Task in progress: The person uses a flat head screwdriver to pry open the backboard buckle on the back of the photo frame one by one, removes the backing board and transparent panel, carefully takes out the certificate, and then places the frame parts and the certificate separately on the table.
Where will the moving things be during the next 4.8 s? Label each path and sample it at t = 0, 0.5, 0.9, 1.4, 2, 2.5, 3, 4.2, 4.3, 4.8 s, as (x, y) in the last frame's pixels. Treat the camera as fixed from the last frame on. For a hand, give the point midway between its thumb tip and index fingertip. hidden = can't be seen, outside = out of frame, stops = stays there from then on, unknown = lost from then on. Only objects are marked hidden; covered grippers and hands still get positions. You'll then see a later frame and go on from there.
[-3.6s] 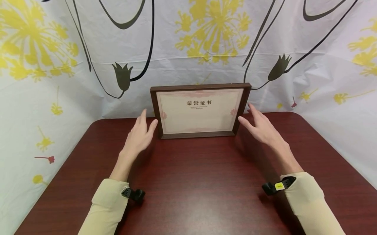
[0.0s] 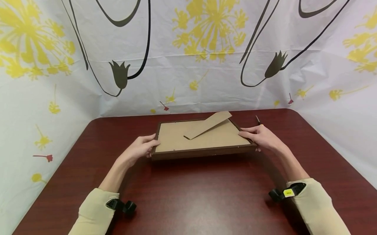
brown wooden photo frame: (201, 136) (201, 138) (200, 142) (201, 145) (200, 145) (202, 145) (202, 146) (201, 145) stops
left hand: (162, 138) (162, 139) (161, 143) (162, 147) (161, 145) (163, 150) (163, 143) (161, 138) (161, 137) (160, 140)
right hand: (242, 132) (242, 134) (241, 137) (241, 141) (242, 146) (244, 142) (244, 143) (252, 145) (251, 145) (250, 141)

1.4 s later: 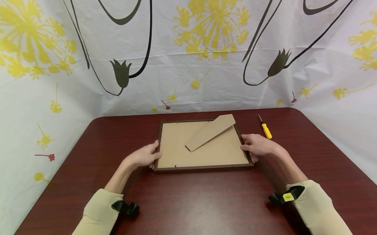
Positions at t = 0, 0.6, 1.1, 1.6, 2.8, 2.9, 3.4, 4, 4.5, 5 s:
brown wooden photo frame: (203, 145) (202, 145) (204, 145) (204, 145) (203, 145) (203, 145) (201, 145) (200, 149) (201, 152) (202, 153)
left hand: (163, 146) (162, 145) (165, 149) (165, 143) (163, 137) (163, 136) (162, 139) (162, 143) (164, 158) (172, 149)
right hand: (243, 141) (244, 145) (247, 141) (246, 142) (254, 144) (254, 144) (252, 141) (246, 142) (241, 140) (241, 142)

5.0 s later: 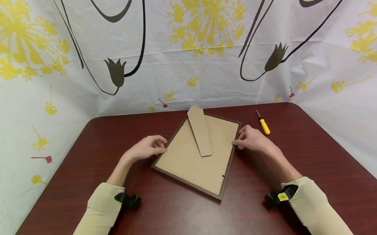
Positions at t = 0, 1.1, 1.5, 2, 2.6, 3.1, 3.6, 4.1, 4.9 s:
yellow-handled flat head screwdriver: (263, 123) (263, 123) (263, 123) (263, 123) (263, 123) (264, 125) (264, 129) (262, 131) (249, 124)
right hand: (239, 139) (234, 140) (233, 139) (247, 132) (272, 129) (278, 136) (277, 134) (271, 135) (253, 126)

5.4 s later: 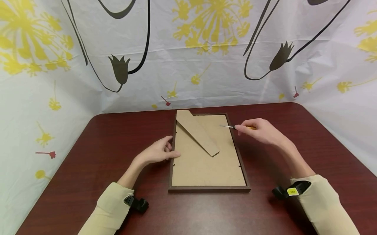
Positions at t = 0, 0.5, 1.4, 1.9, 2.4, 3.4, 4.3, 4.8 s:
yellow-handled flat head screwdriver: (240, 128) (227, 135) (201, 155) (195, 156) (194, 156) (193, 157) (189, 155) (187, 155)
right hand: (242, 132) (230, 139) (210, 158) (201, 160) (199, 161) (198, 162) (196, 159) (193, 158)

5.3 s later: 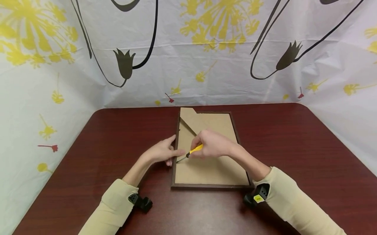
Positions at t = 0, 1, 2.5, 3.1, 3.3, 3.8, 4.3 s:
yellow-handled flat head screwdriver: (191, 153) (186, 148) (176, 150) (193, 150) (196, 152) (195, 153) (184, 152)
left hand: (183, 142) (183, 143) (185, 154) (184, 144) (185, 145) (185, 145) (188, 148)
right hand: (195, 157) (187, 152) (178, 149) (195, 153) (200, 154) (198, 155) (184, 154)

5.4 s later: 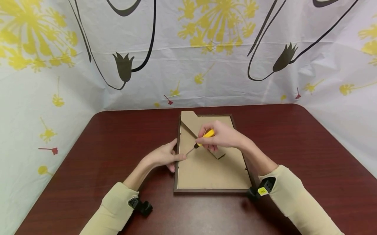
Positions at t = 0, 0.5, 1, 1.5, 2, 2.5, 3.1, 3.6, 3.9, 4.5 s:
yellow-handled flat head screwdriver: (200, 142) (205, 132) (199, 128) (196, 126) (191, 124) (182, 123) (182, 123) (191, 128) (195, 130) (213, 135)
right hand: (202, 143) (207, 132) (202, 129) (199, 128) (192, 125) (182, 123) (181, 124) (193, 130) (197, 131) (215, 135)

